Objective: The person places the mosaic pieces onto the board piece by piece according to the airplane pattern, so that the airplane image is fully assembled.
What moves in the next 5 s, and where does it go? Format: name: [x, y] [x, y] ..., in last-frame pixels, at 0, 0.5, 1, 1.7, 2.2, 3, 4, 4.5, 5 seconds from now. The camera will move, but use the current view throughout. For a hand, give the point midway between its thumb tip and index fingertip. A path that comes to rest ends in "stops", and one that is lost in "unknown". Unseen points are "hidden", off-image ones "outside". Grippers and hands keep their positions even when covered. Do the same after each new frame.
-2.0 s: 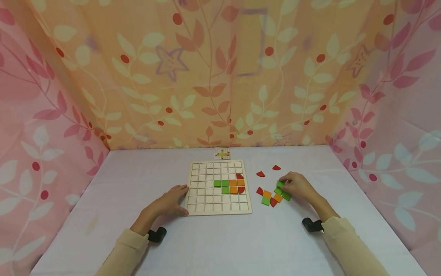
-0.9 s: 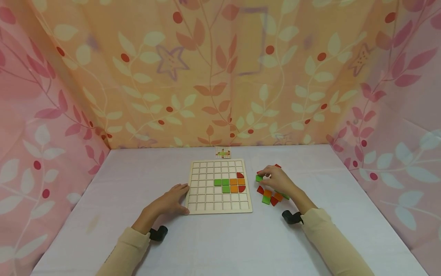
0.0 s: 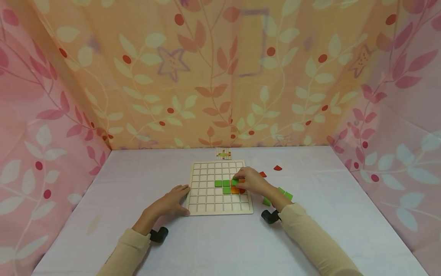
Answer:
green square tile: [235, 182] [224, 185] [220, 188] stops
right hand: [233, 184] [221, 187] [217, 192] [216, 193] [216, 194] [216, 194] [250, 185] [269, 188] [283, 196]

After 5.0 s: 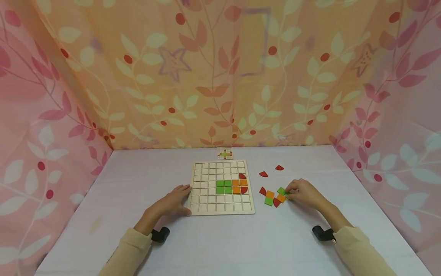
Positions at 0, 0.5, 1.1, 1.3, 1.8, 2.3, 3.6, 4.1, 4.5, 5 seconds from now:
green square tile: [289, 195] [291, 196] [290, 197] [290, 197] [291, 197] [292, 199] [272, 181] [256, 178] [243, 176] [230, 176]
right hand: [285, 196] [289, 200] [290, 201] [290, 201] [290, 201] [291, 202] [271, 183] [254, 180] [242, 178] [228, 178]

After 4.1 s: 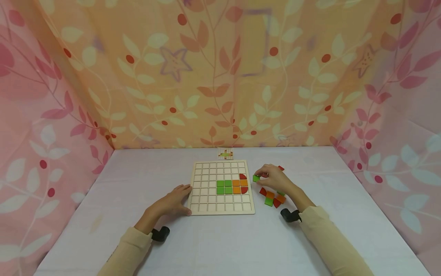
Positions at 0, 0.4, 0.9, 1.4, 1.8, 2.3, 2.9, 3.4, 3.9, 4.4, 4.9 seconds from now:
green square tile: [256, 179] [244, 176] [231, 176] [220, 178] [214, 180] [212, 184] stops
right hand: [255, 181] [242, 178] [229, 179] [219, 179] [211, 182] [210, 186] [211, 182] [225, 180] [242, 180] [258, 185] [270, 190]

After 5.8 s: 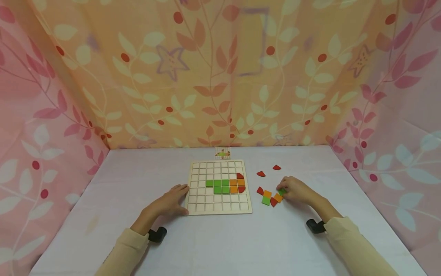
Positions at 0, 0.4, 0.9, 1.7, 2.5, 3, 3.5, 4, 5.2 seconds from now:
green square tile: [282, 192] [282, 192] [279, 189] [260, 180] [233, 181] [218, 184] [212, 188] [209, 189] [210, 190]
right hand: [280, 195] [280, 195] [276, 191] [257, 183] [229, 183] [216, 187] [209, 191] [205, 193] [209, 191]

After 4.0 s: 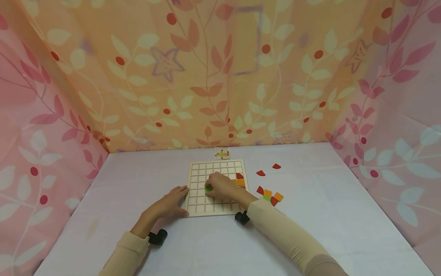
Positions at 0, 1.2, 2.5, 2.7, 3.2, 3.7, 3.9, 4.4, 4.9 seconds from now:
right hand: [205, 194] [209, 192] [247, 196] [254, 200] [264, 205] [267, 205] [266, 205] [264, 203] [261, 198]

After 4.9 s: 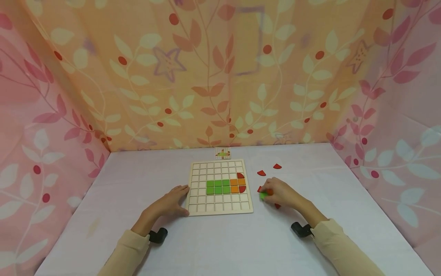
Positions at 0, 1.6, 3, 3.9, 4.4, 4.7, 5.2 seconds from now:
green square tile: [263, 195] [236, 180] [205, 188] [202, 190] stops
right hand: [261, 198] [233, 182] [201, 190] [198, 193] [198, 193] [199, 190] [213, 182]

